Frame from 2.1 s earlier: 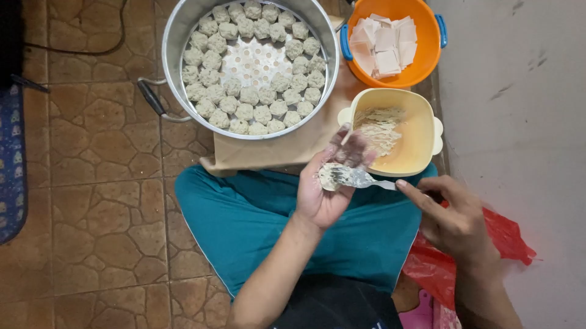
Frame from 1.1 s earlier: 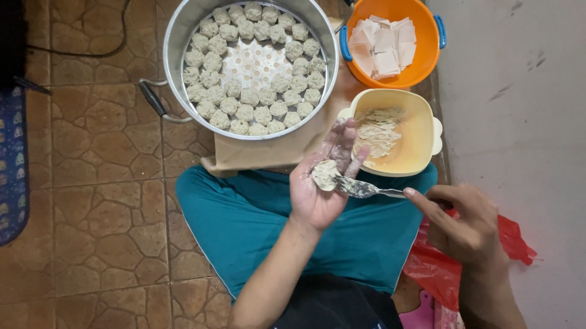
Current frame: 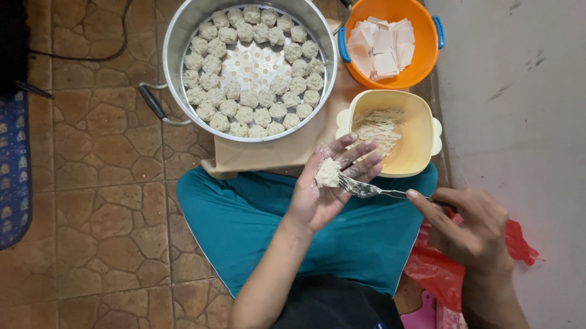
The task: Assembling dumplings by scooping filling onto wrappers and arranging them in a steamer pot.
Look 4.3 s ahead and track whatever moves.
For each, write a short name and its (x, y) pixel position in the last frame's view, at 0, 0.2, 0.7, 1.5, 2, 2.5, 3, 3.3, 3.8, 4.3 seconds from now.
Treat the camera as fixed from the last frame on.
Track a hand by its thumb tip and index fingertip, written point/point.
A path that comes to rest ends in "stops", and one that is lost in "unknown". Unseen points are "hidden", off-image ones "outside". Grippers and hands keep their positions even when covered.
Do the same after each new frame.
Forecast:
metal fork: (388, 193) (383, 192) (375, 187) (385, 193) (382, 194) (371, 191) (382, 188) (388, 189) (377, 190) (432, 154)
dumpling: (329, 173) (323, 173) (322, 176) (321, 181) (321, 180) (316, 178) (322, 177) (319, 177) (319, 180) (314, 166)
left hand: (322, 147)/(352, 139) (312, 137)/(344, 138) (293, 144)/(334, 140) (315, 146)/(338, 129) (323, 154)/(328, 135) (318, 154)/(319, 134) (319, 148)/(340, 133) (322, 157)/(327, 133) (320, 157)/(325, 136) (296, 138)/(320, 127)
right hand: (436, 199)/(414, 194) (431, 195)/(409, 192) (418, 204)/(399, 188) (435, 205)/(410, 193) (433, 204)/(408, 195) (413, 212)/(394, 193) (414, 206)/(410, 190) (435, 204)/(417, 191) (416, 205)/(401, 190) (470, 173)/(455, 165)

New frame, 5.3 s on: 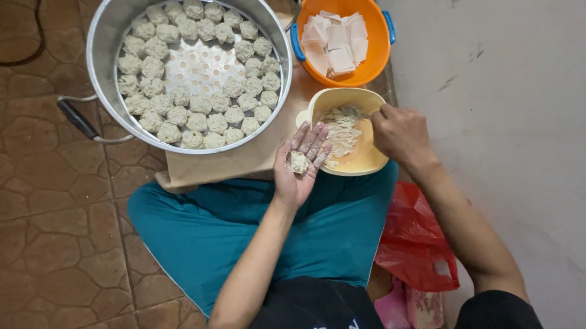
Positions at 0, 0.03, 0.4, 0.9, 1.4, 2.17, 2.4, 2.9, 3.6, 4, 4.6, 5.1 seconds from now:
metal fork: (366, 116) (367, 116) (372, 115) (377, 114) (387, 131) (346, 170) (348, 175) (343, 175) (361, 179) (356, 188) (345, 190) (339, 181)
dumpling: (299, 163) (299, 163) (295, 161) (300, 162) (297, 164) (295, 178) (294, 180) (293, 188) (292, 187) (292, 188) (289, 191) (289, 183)
left hand: (289, 140)/(306, 122) (289, 140)/(307, 122) (285, 140)/(303, 122) (290, 139)/(308, 121) (285, 139)/(305, 123) (289, 151)/(307, 130) (290, 154)/(303, 134) (289, 158)/(302, 135) (287, 161)/(300, 144) (279, 159)/(297, 147) (262, 160)/(296, 150) (293, 163)/(296, 136)
right hand: (379, 120)/(381, 125) (379, 119)/(382, 124) (383, 114)/(385, 115) (389, 115)/(391, 115) (407, 139)/(400, 138) (375, 171)/(361, 167) (383, 173)/(366, 168) (367, 178)/(358, 170) (384, 186)/(382, 172) (381, 195)/(377, 178) (370, 201)/(366, 184) (366, 190)/(361, 180)

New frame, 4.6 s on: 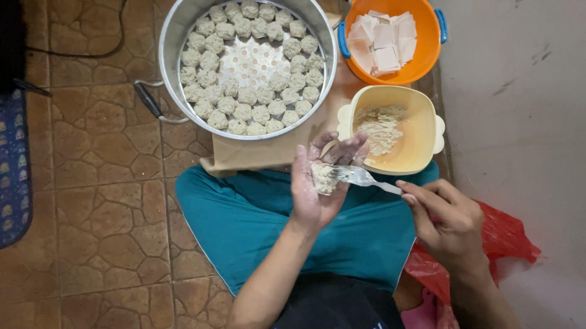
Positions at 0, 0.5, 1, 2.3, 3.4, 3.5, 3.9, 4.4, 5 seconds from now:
metal fork: (379, 184) (374, 175) (376, 174) (372, 170) (374, 172) (373, 172) (367, 169) (383, 171) (377, 171)
dumpling: (323, 178) (323, 173) (322, 168) (321, 158) stops
left hand: (301, 146)/(334, 139) (329, 154)/(335, 128) (315, 139)/(331, 122) (315, 131)/(330, 115) (315, 130)/(331, 116) (315, 129)/(331, 116) (308, 128)/(332, 122) (300, 132)/(322, 121) (318, 138)/(330, 121)
right hand: (404, 197)/(402, 180) (401, 186)/(397, 176) (402, 187)/(399, 174) (403, 179)/(396, 174) (402, 183)/(396, 177) (403, 182)/(398, 176) (390, 183)/(389, 168) (405, 184)/(407, 168) (404, 181)/(399, 174)

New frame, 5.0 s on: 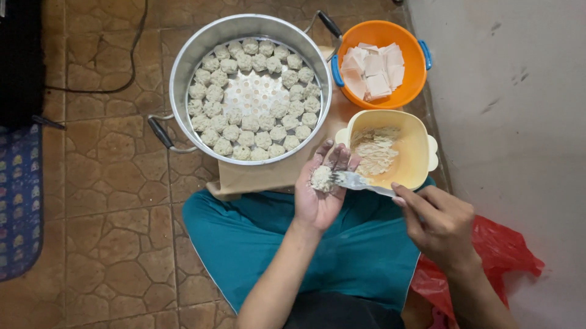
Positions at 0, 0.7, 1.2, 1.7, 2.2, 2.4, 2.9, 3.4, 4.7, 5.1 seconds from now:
left hand: (319, 159)/(329, 143) (300, 156)/(333, 141) (318, 155)/(322, 142) (306, 152)/(320, 144) (312, 156)/(319, 142) (306, 152)/(335, 136) (318, 162)/(320, 143) (308, 152)/(332, 135) (309, 158)/(321, 143) (307, 149)/(318, 142)
right hand: (402, 196)/(397, 190) (399, 199)/(400, 184) (399, 200)/(398, 186) (403, 201)/(401, 188) (395, 199)/(391, 185) (405, 193)/(401, 184) (399, 192)/(395, 188) (401, 191)/(401, 178) (397, 191)/(392, 188) (395, 195)/(387, 183)

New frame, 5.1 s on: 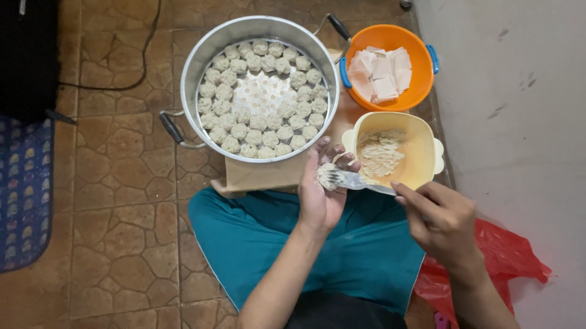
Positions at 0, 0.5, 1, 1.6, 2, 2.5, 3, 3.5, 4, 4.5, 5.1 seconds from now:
metal fork: (374, 186) (378, 184) (375, 186) (381, 188) (381, 187) (383, 183) (384, 181) (388, 182) (419, 160) (402, 167) (315, 174)
dumpling: (328, 176) (330, 176) (324, 173) (320, 177) (326, 180) (335, 178) (331, 176) (332, 176) (327, 175) (310, 176) (268, 171)
left hand: (316, 150)/(327, 142) (304, 152)/(336, 135) (301, 146)/(323, 137) (298, 149)/(316, 138) (311, 150)/(330, 134) (303, 145)/(333, 128) (324, 153)/(328, 139) (306, 152)/(324, 144) (288, 148)/(324, 142) (291, 148)/(321, 142) (269, 153)/(301, 139)
right hand: (402, 197)/(395, 184) (408, 194)/(404, 181) (401, 197)/(396, 184) (407, 198)/(404, 183) (406, 193)/(401, 183) (406, 186)/(400, 184) (402, 184)/(398, 183) (401, 190)/(395, 184) (428, 169)/(432, 164) (411, 173)/(422, 151) (289, 192)/(279, 153)

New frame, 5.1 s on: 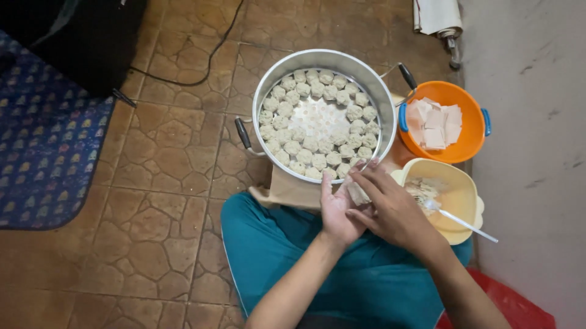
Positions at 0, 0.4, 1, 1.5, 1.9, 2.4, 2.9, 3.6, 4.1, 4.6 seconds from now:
dumpling: (358, 192) (340, 162) (303, 104) (302, 113) stops
square dumpling wrapper: hidden hidden hidden hidden hidden hidden hidden hidden (449, 124) (466, 140)
left hand: (326, 170)/(361, 162) (317, 162)/(340, 154) (336, 161)/(350, 150) (338, 164)/(354, 152) (339, 165)/(356, 152) (325, 160)/(340, 150) (348, 182)/(364, 172) (369, 200)/(384, 193) (380, 202)/(396, 198) (394, 191)/(413, 178)
right hand: (347, 212)/(347, 173) (345, 182)/(337, 153) (304, 116)/(302, 93) (309, 110)/(306, 93) (325, 107)/(312, 93) (447, 127)/(437, 119) (468, 169)/(465, 162) (432, 121)/(433, 116) (447, 129)/(450, 130) (476, 150)/(477, 148)

